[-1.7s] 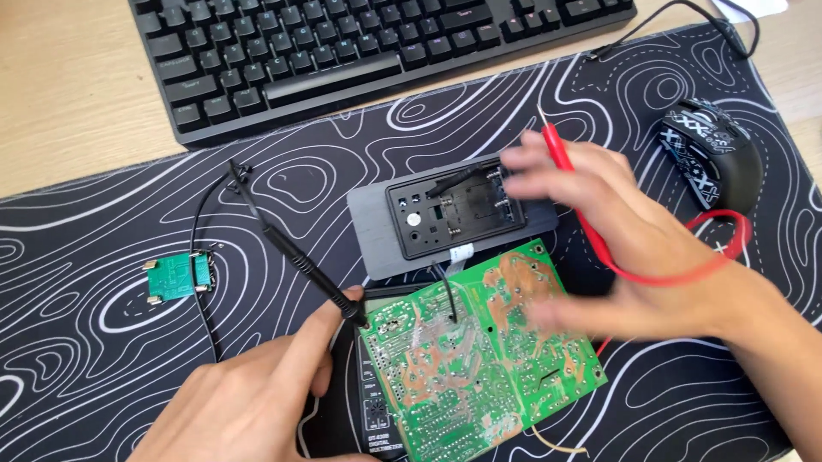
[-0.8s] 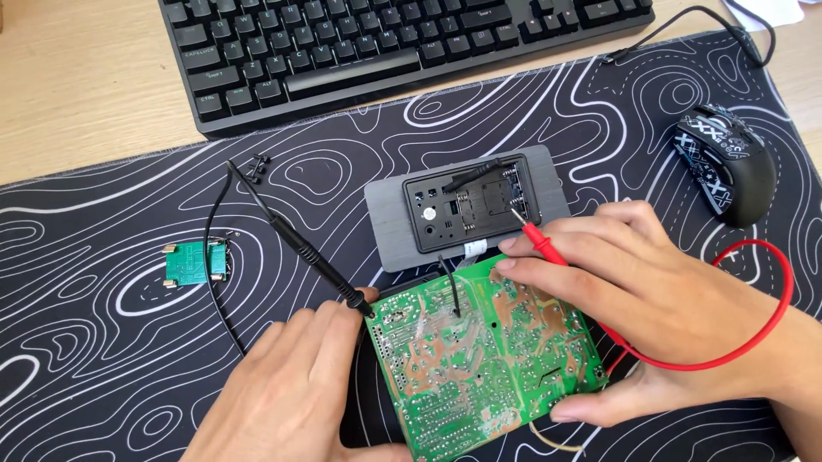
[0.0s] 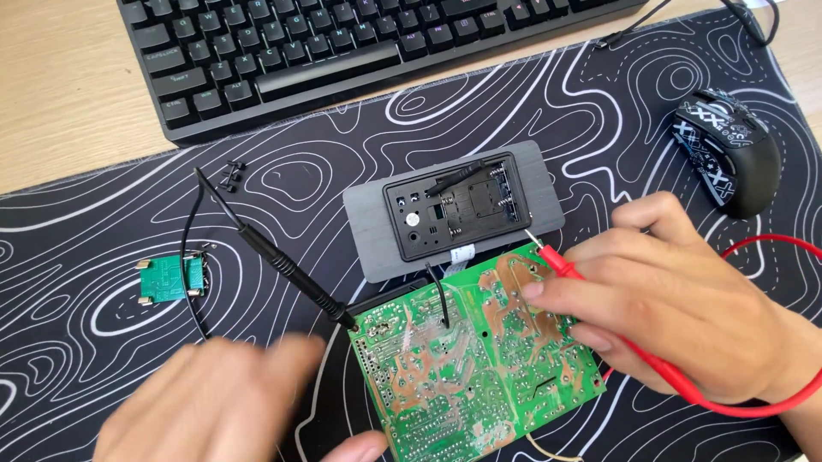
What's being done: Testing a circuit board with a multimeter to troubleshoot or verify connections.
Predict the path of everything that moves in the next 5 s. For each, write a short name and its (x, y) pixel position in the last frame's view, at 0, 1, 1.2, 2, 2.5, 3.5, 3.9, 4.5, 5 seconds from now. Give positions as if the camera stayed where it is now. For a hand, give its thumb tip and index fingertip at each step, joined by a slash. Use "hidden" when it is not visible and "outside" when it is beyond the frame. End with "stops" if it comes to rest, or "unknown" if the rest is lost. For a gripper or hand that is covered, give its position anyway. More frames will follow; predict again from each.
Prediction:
red multimeter probe: (597, 308) (539, 313) (534, 317) (530, 315) (529, 314) (529, 321) (528, 319) (529, 314) (630, 337)
left hand: (394, 431)/(320, 351) (436, 382)/(442, 305) (457, 365)/(446, 304) (434, 257)/(427, 266) (431, 239)/(418, 267) (456, 295)/(428, 284) (446, 271)/(427, 279) (434, 279)/(424, 271) (365, 328)/(329, 341)
right hand: (586, 322)/(540, 298) (511, 396)/(494, 314) (510, 393)/(494, 315) (512, 391)/(497, 316) (513, 387)/(497, 316) (513, 383)/(493, 317) (511, 385)/(494, 315) (509, 394)/(492, 315) (586, 341)/(537, 288)

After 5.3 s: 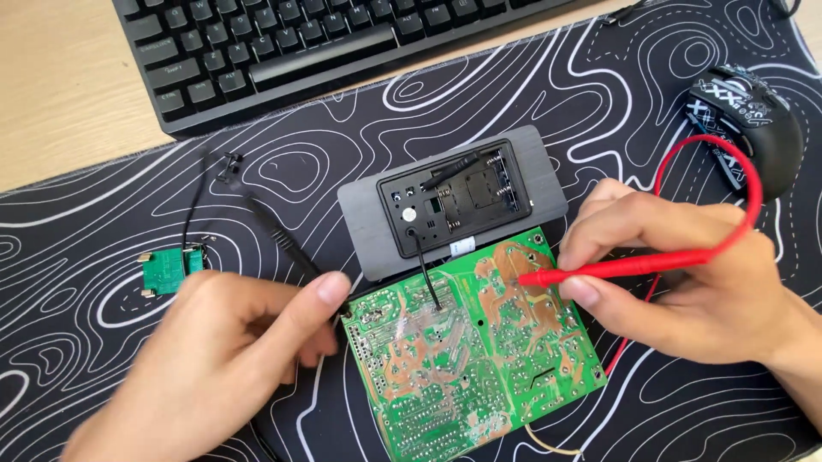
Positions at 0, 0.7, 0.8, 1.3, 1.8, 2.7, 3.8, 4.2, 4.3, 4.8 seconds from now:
red multimeter probe: (610, 267) (585, 249) (587, 252) (571, 315) (560, 358) (558, 360) (548, 395) (544, 401) (552, 377) (546, 397)
black multimeter probe: (293, 250) (259, 282) (261, 275) (266, 267) stops
left hand: (342, 286)/(329, 368) (341, 295)/(321, 390) (342, 292)/(314, 392) (346, 289)/(325, 385) (345, 290)/(326, 385) (344, 293)/(326, 387) (345, 295)/(328, 384) (347, 296)/(325, 385) (347, 296)/(321, 386) (345, 297)/(319, 387)
right hand: (569, 289)/(567, 264) (555, 265)/(535, 242) (553, 269)/(532, 248) (534, 331)/(513, 310) (522, 373)/(501, 342) (518, 365)/(501, 339) (510, 397)/(491, 357) (509, 389)/(490, 359) (520, 374)/(499, 343) (509, 394)/(490, 364)

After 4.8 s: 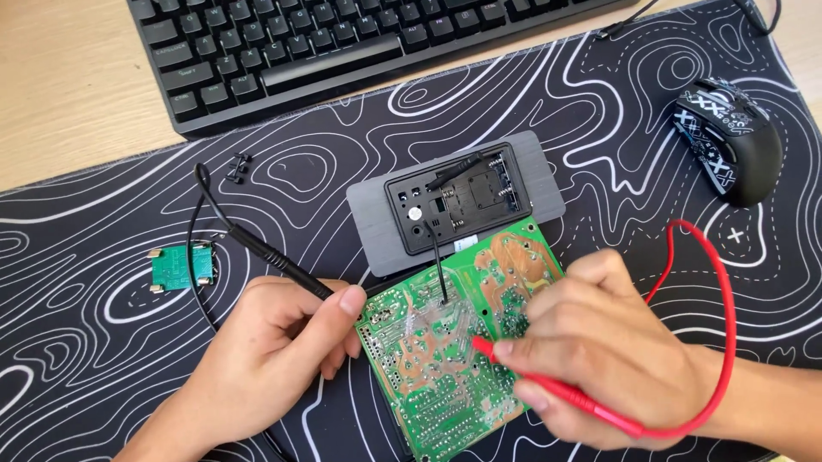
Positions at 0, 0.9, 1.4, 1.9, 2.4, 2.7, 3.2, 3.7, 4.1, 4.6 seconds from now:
red multimeter probe: (555, 386) (558, 383) (562, 365) (559, 363) (490, 369) (485, 358) (498, 365) (494, 358) (496, 351) (499, 367)
black multimeter probe: (283, 262) (283, 264) (284, 264) (280, 263) (275, 286) (269, 299) (271, 292) (276, 284) (283, 274) (284, 279)
left hand: (361, 291)/(332, 381) (360, 293)/(331, 382) (360, 293)/(332, 381) (356, 292)/(330, 384) (358, 304)/(340, 369) (361, 307)/(312, 367) (361, 302)/(311, 362) (356, 301)/(335, 377) (355, 289)/(345, 379) (357, 292)/(345, 385)
right hand: (519, 384)/(500, 356) (524, 386)/(503, 358) (524, 363)/(507, 339) (522, 359)/(504, 336) (488, 368)/(536, 373) (548, 356)/(552, 376) (525, 367)/(552, 375) (502, 371)/(549, 373) (516, 374)/(508, 360) (516, 380)/(559, 386)

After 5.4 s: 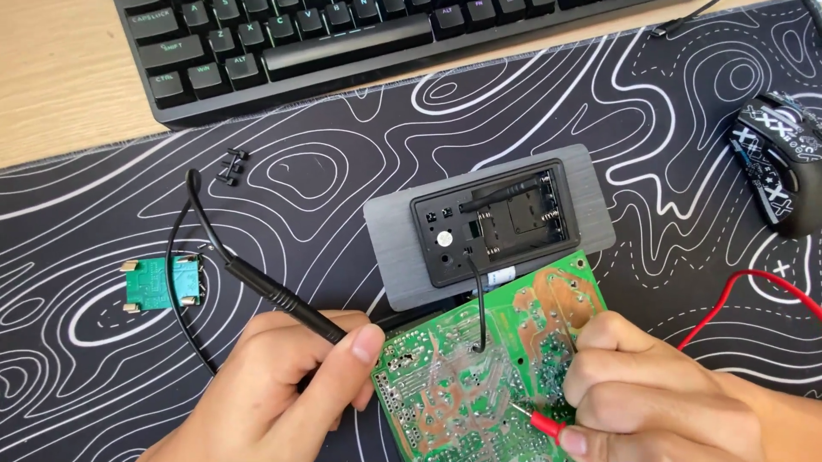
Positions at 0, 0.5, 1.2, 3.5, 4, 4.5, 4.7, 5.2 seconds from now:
red multimeter probe: (550, 427) (740, 452) outside (412, 432) (346, 395) (334, 407) (324, 423) (301, 411)
black multimeter probe: (290, 303) (313, 274) stops
left hand: (369, 333)/(356, 412) (261, 303)/(317, 399) outside (421, 438)/(408, 413) (355, 389)/(342, 418) (384, 383)/(340, 419) (380, 404)/(331, 410) (375, 393)/(332, 390)
right hand: (558, 432)/(603, 448) (726, 443)/(669, 434) outside outside (730, 339)/(723, 245) outside/(562, 306) outside/(554, 309) outside/(545, 309)

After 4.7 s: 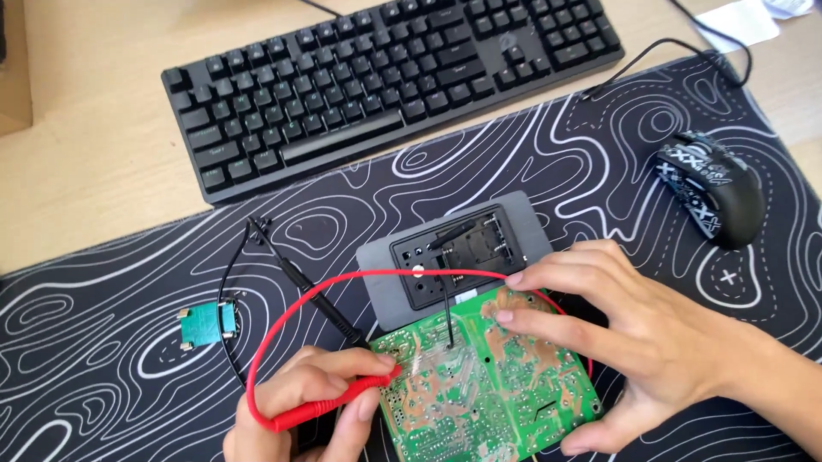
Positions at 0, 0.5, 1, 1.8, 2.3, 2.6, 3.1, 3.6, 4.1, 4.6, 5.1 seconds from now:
red multimeter probe: (334, 399) (318, 392) (325, 401) (310, 388) (312, 400) (315, 403) (303, 399) (314, 421) (360, 452) outside (350, 422)
left hand: (373, 386)/(338, 389) (369, 380)/(338, 376) (375, 384)/(347, 387) (355, 374)/(333, 376) (366, 382)/(340, 391) (366, 381)/(339, 386) (357, 376)/(328, 382) (370, 395)/(340, 397) (403, 427)/(391, 397) (385, 441)/(387, 393) (394, 396)/(359, 426)

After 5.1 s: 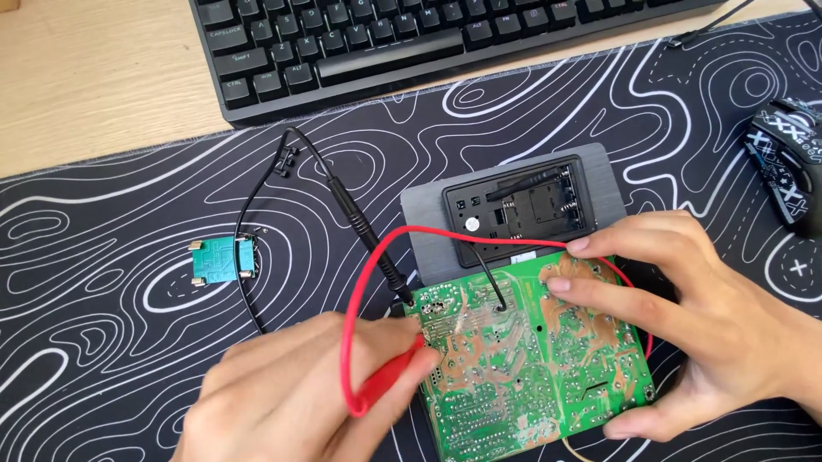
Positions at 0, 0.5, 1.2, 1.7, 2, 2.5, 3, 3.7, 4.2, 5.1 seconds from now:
red multimeter probe: (388, 376) (465, 353) (484, 249) (359, 355) (351, 345) (376, 390) (345, 376) (462, 393) (466, 389) (474, 379)
left hand: (438, 353)/(397, 381) (452, 340)/(401, 368) (460, 284)/(404, 343) (391, 340)/(379, 354) (393, 338)/(391, 338) (413, 352)/(404, 339) (403, 335)/(391, 355) (457, 382)/(453, 401) (469, 389)/(466, 400) (469, 386)/(474, 399)
right hand: (613, 437)/(565, 288) (615, 438)/(563, 288) (615, 442)/(564, 289) (615, 442)/(563, 291) (616, 443)/(565, 292) (613, 442)/(560, 291) (613, 441)/(572, 286) (583, 416)/(504, 301) (564, 381)/(512, 281) (541, 364)/(493, 249)

